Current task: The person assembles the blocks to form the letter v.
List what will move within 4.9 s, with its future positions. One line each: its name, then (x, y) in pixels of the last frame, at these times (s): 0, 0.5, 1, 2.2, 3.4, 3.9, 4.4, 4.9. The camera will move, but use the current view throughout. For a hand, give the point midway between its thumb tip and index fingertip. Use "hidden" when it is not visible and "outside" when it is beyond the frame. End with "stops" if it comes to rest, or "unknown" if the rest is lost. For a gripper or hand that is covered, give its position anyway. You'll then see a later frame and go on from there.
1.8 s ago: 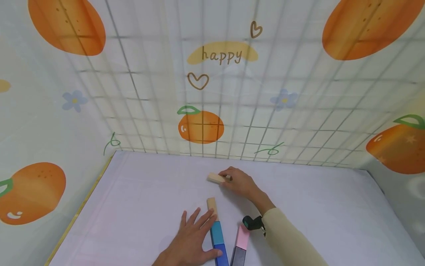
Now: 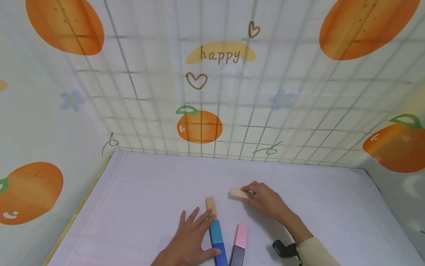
plain wooden block: (239, 194) (243, 203) (247, 209) (246, 215) stops
right hand: (256, 193) (260, 200) (263, 204) (261, 208) (261, 201) (258, 209) (256, 209) (254, 212)

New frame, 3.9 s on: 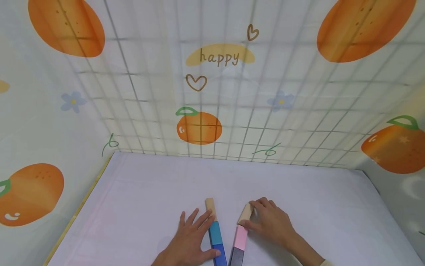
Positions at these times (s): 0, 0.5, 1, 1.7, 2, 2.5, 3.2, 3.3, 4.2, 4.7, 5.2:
right hand: (258, 210) (255, 210) (254, 213) (254, 211) (252, 218) (251, 230) (250, 231) (250, 231) (252, 227) unknown

